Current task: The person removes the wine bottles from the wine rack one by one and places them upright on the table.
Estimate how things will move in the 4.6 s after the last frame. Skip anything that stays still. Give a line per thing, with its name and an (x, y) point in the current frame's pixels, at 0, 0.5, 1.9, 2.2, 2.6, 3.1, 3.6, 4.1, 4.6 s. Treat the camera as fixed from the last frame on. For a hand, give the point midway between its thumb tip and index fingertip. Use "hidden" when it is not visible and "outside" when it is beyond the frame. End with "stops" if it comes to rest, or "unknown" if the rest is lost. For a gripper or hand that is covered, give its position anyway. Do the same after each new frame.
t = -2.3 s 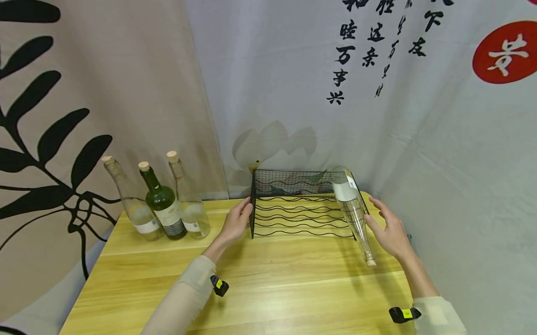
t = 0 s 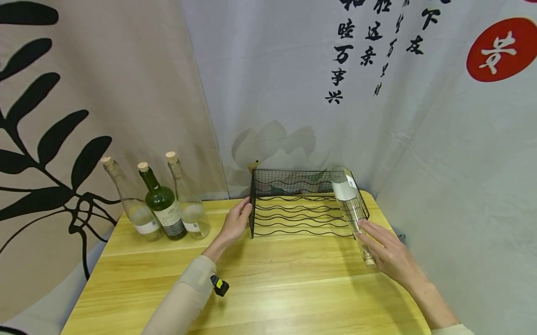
clear glass wine bottle with cork and white label: (352, 209) (351, 210) (350, 196) (352, 192) (352, 188) (351, 186) (352, 185) (347, 187) (338, 201)
right hand: (356, 239) (356, 241) (349, 212) (352, 202) (354, 193) (354, 186) (360, 186) (364, 185) (358, 193)

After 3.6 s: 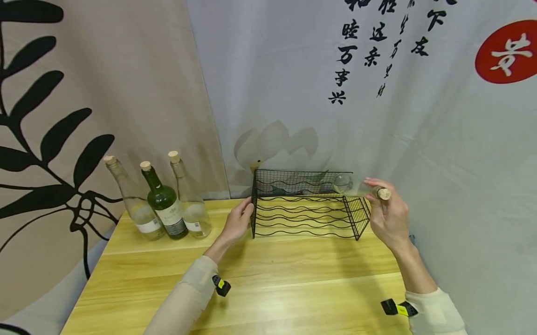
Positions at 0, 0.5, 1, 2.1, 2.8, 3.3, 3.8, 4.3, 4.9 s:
clear glass wine bottle with cork and white label: (355, 186) (350, 188) (341, 203) (307, 245) (300, 254) stops
right hand: (363, 187) (367, 187) (362, 194) (314, 221) (301, 228) (298, 228) (298, 227) (297, 226) (302, 223)

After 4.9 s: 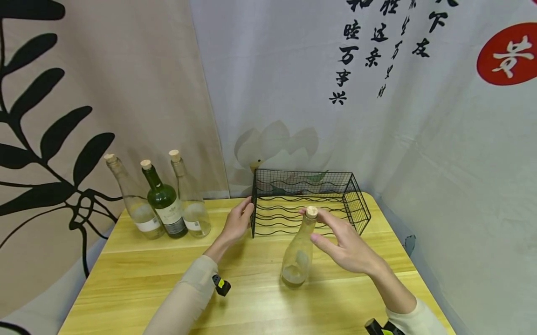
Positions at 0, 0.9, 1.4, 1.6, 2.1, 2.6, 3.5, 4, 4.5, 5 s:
right hand: (302, 223) (331, 207) (349, 196) (354, 193) (360, 194) (359, 198) (362, 203) stops

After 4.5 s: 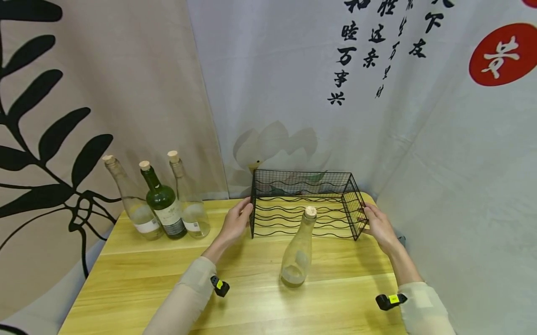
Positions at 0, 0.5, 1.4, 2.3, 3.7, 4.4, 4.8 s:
clear glass wine bottle with cork and white label: (298, 254) (298, 254) (298, 254) (298, 254) (298, 253) (283, 249) (264, 242)
left hand: (247, 199) (245, 194) (265, 196) (302, 217) (308, 221) (289, 213) (268, 203)

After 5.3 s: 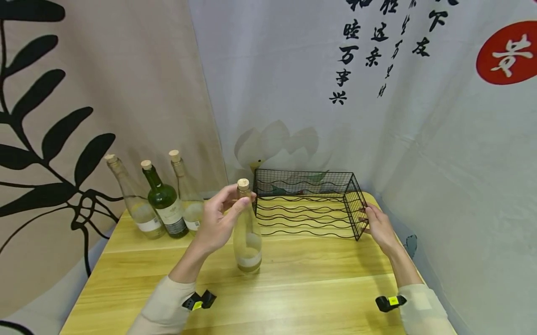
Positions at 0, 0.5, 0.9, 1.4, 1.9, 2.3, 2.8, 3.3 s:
clear glass wine bottle with cork and white label: (247, 234) (233, 226) (226, 216) (220, 206) stops
left hand: (246, 195) (228, 185) (218, 174) (211, 165) stops

